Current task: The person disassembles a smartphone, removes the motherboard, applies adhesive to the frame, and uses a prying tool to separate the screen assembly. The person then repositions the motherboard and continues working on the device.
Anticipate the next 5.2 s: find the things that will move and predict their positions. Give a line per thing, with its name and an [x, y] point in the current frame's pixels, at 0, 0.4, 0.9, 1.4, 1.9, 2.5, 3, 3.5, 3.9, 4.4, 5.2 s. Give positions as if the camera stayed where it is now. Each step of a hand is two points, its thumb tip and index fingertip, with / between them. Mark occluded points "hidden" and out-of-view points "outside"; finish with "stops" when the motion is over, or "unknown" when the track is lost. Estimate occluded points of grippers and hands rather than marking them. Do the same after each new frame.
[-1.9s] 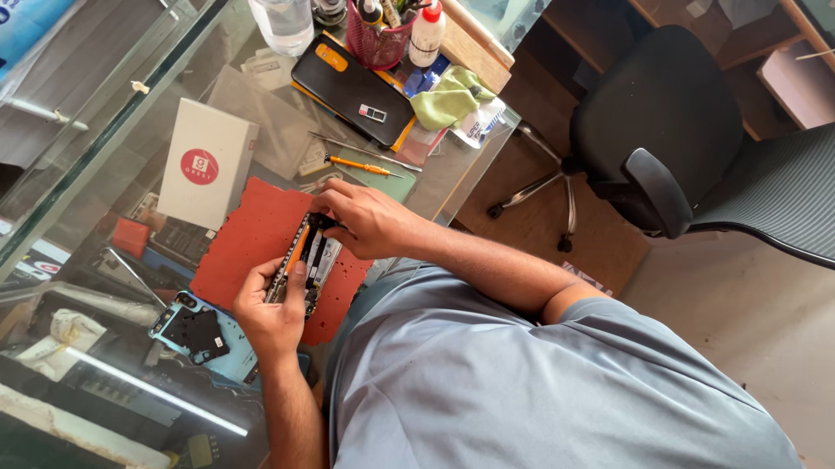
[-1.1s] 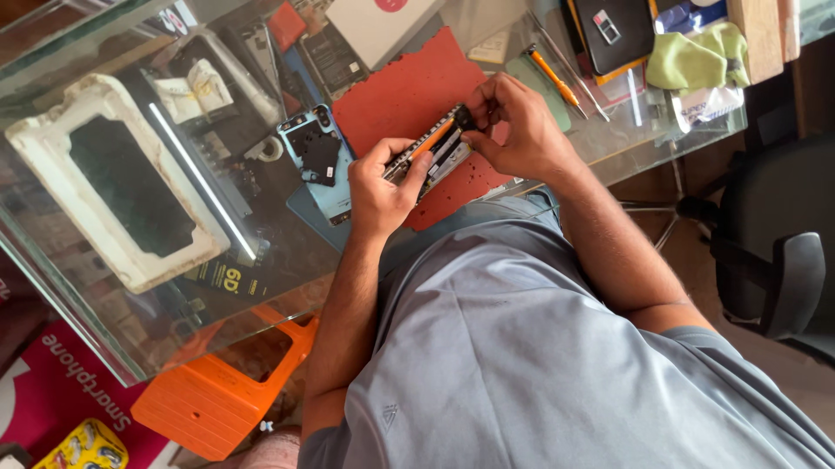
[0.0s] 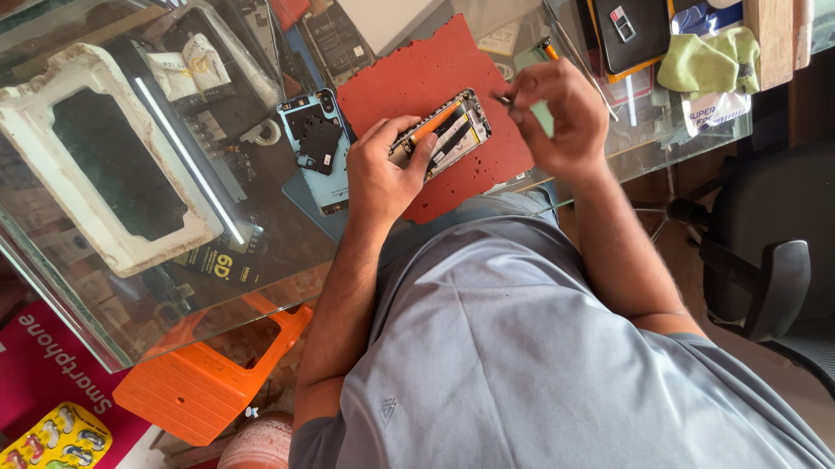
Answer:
opened smartphone: [441, 135] [438, 130] [438, 129] [437, 130] [427, 135] [427, 135] [427, 135] [427, 135] [427, 135] [427, 135] [425, 143]
small black phone module: [504, 100] [502, 111] [581, 62] [551, 99] [543, 87] [434, 164] [305, 159] [255, 187] [291, 193] [477, 138] [504, 79]
left hand: [433, 136]/[417, 120] [430, 133]/[414, 105] [426, 131]/[418, 108] [429, 140]/[419, 119] [392, 151]/[384, 137] [444, 184]/[434, 170] [318, 172]/[311, 165] [268, 194]/[263, 190] [302, 203]/[299, 194] [437, 175]/[421, 161] [417, 178]/[394, 120]
right hand: [512, 110]/[524, 99] [492, 133]/[506, 142] [584, 75]/[597, 76] [555, 92]/[554, 69] [552, 98]/[551, 72] [444, 165]/[441, 145] [582, 122]/[588, 120] [510, 133]/[523, 121] [355, 174]/[346, 162] [477, 140]/[489, 140] [501, 95]/[516, 69]

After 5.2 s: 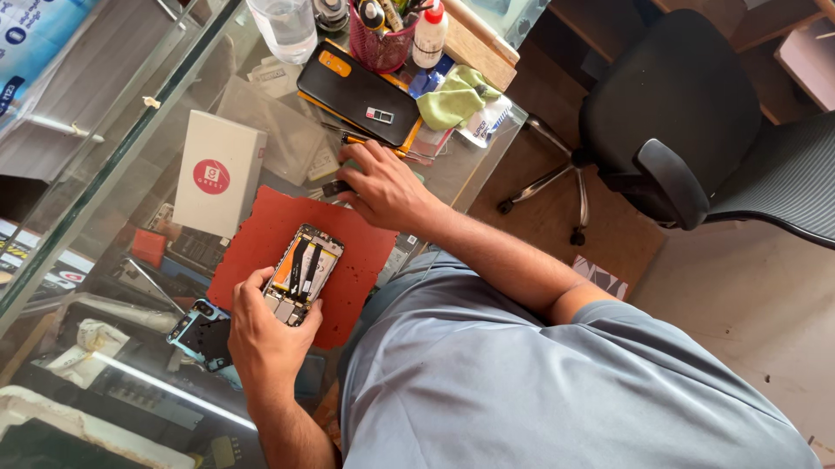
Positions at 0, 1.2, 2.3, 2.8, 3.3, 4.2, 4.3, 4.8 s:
opened smartphone: [301, 275] [299, 265] [334, 283] [311, 268] [316, 293] [274, 280] [278, 279] [280, 276]
metal prying tool: [365, 143] [365, 143] [365, 143] [365, 143] [365, 143] [365, 143] [365, 143] [347, 131]
left hand: [317, 302]/[266, 273] [272, 278]/[285, 256] [312, 278]/[306, 242] [279, 274]/[280, 248] [249, 351]/[233, 251] [299, 260]/[265, 267] stops
right hand: [342, 200]/[339, 178] [331, 266]/[315, 233] [331, 250]/[331, 231] [343, 273]/[324, 226] [370, 312]/[320, 253] [387, 153]/[380, 138] [390, 146]/[382, 134] [380, 144]/[378, 136]

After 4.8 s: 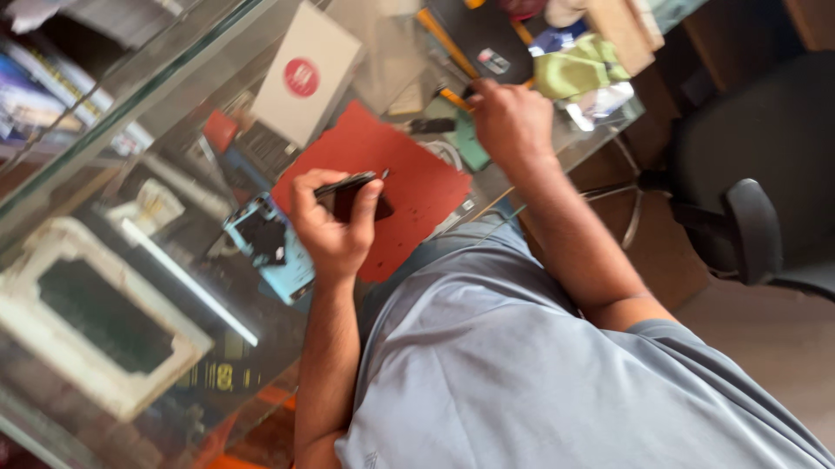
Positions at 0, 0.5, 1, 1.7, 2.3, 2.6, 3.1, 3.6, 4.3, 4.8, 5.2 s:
opened smartphone: [352, 195] [344, 198] [344, 182] [355, 182] [343, 183] [321, 176] [319, 172] stops
metal prying tool: [457, 73] [486, 64] [471, 160] [466, 147] [415, 128] [390, 126] stops
white bottle with red nozzle cap: [565, 10] [565, 10] [565, 10] hidden hidden hidden hidden [467, 147] [422, 163] [422, 165] [425, 170]
left hand: [374, 184]/[339, 183] [355, 179]/[321, 173] [356, 166]/[320, 153] [390, 168]/[346, 165] [360, 163]/[318, 163] [335, 161]/[295, 163] [323, 159]/[298, 152] [320, 160]/[300, 144] stops
right hand: [475, 99]/[475, 90] [470, 91]/[484, 84] [453, 151]/[445, 133] [426, 155]/[428, 144] [429, 140]/[431, 102] [453, 129]/[462, 109] outside [446, 158]/[465, 118] [396, 177]/[410, 140] [401, 175]/[411, 139] [408, 183]/[411, 145]

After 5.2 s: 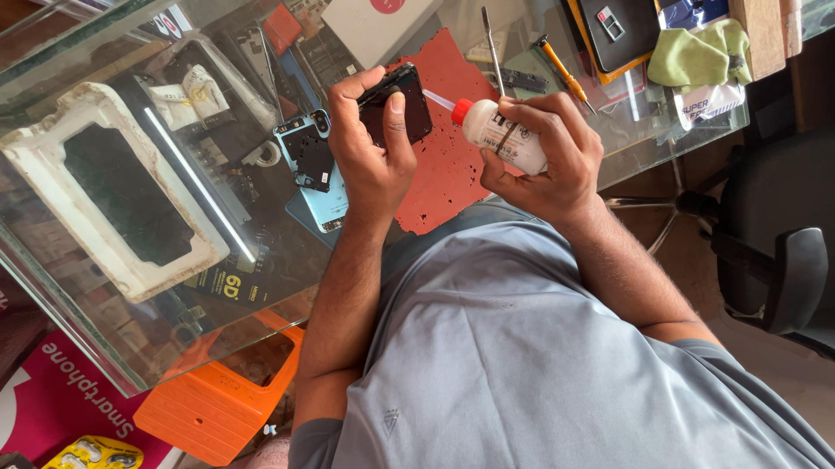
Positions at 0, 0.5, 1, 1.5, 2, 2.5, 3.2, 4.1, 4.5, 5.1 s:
opened smartphone: [394, 107] [386, 108] [386, 113] [384, 108] [380, 102] [384, 125] [407, 131] [413, 128] [411, 127] [418, 137]
metal prying tool: [496, 63] [496, 63] [496, 63] [496, 63] [493, 95] [522, 133] [517, 166] [497, 191] [511, 179] [534, 108]
white bottle with red nozzle cap: [504, 134] [617, 88] hidden hidden hidden hidden hidden hidden hidden hidden
left hand: [398, 96]/[379, 73] [382, 96]/[362, 75] [377, 105]/[355, 86] [381, 96]/[360, 75] [372, 81]/[352, 60] [385, 109]/[360, 90] [445, 121]/[407, 112] [448, 118]/[406, 108] [450, 115]/[404, 109] [459, 132]/[412, 122]
right hand: [486, 144]/[507, 101] [602, 112]/[661, 69] outside [756, 4]/outside [505, 111]/[518, 107] [514, 123]/[524, 117] [475, 133]/[488, 129] [464, 133]/[477, 142] [462, 124]/[483, 133] [478, 123]/[496, 118]

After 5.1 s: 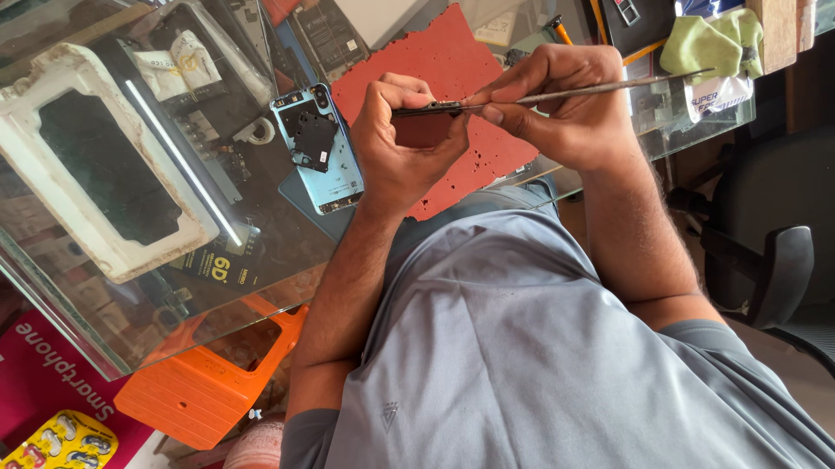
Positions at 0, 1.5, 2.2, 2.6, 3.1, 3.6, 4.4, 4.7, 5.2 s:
opened smartphone: [425, 121] [402, 118] [389, 112] [397, 117] [414, 127] [396, 118] [385, 116] [364, 111] [386, 125]
metal prying tool: [581, 91] [533, 102] [514, 160] [531, 113] [529, 124] [532, 136] [521, 115] [495, 139] [536, 153]
left hand: [468, 118]/[420, 105] [390, 76]/[383, 81] [354, 59]/[356, 68] [451, 156]/[382, 84] [458, 140]/[411, 94] [442, 123]/[383, 71] [410, 123]/[360, 73] [377, 122]/[327, 65] [406, 147]/[362, 73]
right hand: [489, 110]/[509, 104] [439, 115]/[454, 112] [436, 132]/[453, 134] [446, 125]/[460, 120] [473, 121]/[494, 124] [451, 126]/[473, 132] [426, 125]/[443, 123] [427, 141]/[439, 137] [471, 142]/[485, 136]

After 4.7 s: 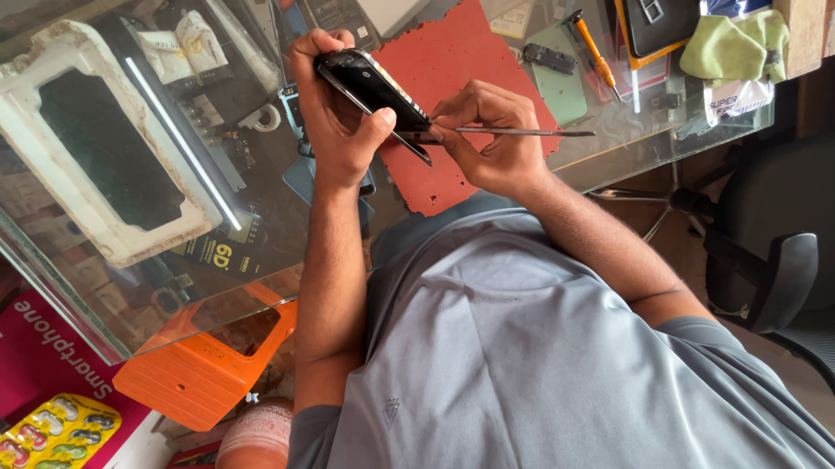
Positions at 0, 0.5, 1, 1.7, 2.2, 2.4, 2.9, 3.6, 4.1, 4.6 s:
opened smartphone: [373, 99] [395, 114] [447, 118] [446, 109] [455, 112] [452, 110] [447, 108] [446, 105] [444, 110] [394, 136]
metal prying tool: [509, 132] [553, 148] [508, 150] [501, 145] [503, 150] [500, 149] [495, 152] [496, 152] [502, 154] [487, 182]
left hand: [385, 111]/[337, 50] [415, 138]/[373, 59] [454, 160]/[434, 64] [424, 113]/[417, 60] [431, 117]/[416, 72] [430, 117]/[410, 74] [427, 114]/[405, 79] [419, 113]/[401, 75] [419, 112]/[400, 81] [434, 153]/[394, 112]
right hand: [436, 132]/[448, 129] [482, 135]/[497, 129] [467, 125]/[462, 101] [462, 108]/[466, 93] [458, 96]/[483, 106] [456, 95]/[483, 107] [451, 96]/[479, 109] [452, 95]/[480, 107] [450, 103]/[473, 102] [450, 173]/[431, 135]

